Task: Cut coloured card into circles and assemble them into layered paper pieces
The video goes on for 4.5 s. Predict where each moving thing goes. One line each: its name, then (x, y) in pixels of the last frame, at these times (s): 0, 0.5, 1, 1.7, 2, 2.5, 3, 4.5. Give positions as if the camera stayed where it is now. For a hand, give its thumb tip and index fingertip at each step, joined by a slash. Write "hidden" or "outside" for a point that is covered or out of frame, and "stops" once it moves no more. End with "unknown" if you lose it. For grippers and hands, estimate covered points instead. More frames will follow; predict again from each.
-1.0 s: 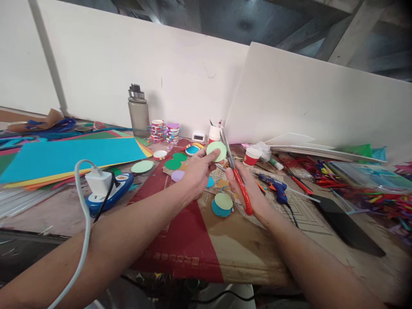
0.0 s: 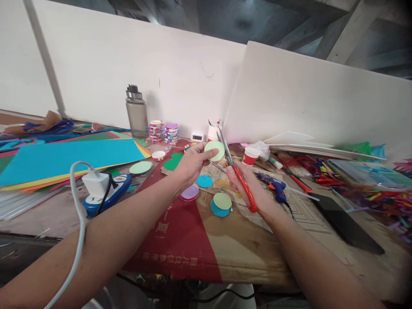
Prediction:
light green card circle: (214, 151) (214, 151) (212, 151) (209, 152) (208, 152) (206, 153) (222, 174) (213, 152)
red-handled scissors: (235, 168) (235, 169) (235, 170) (234, 173) (233, 173) (233, 174) (241, 161) (233, 171)
left hand: (223, 151)/(219, 148) (223, 151)/(219, 149) (221, 152)/(218, 149) (215, 153)/(213, 152) (214, 154)/(213, 152) (214, 156)/(214, 153) (226, 179)/(221, 177) (222, 149)/(217, 148)
right hand: (224, 169)/(228, 175) (224, 170)/(228, 175) (223, 171)/(232, 177) (222, 174)/(227, 179) (222, 174)/(233, 180) (221, 176)/(233, 183) (223, 170)/(232, 159) (221, 171)/(224, 175)

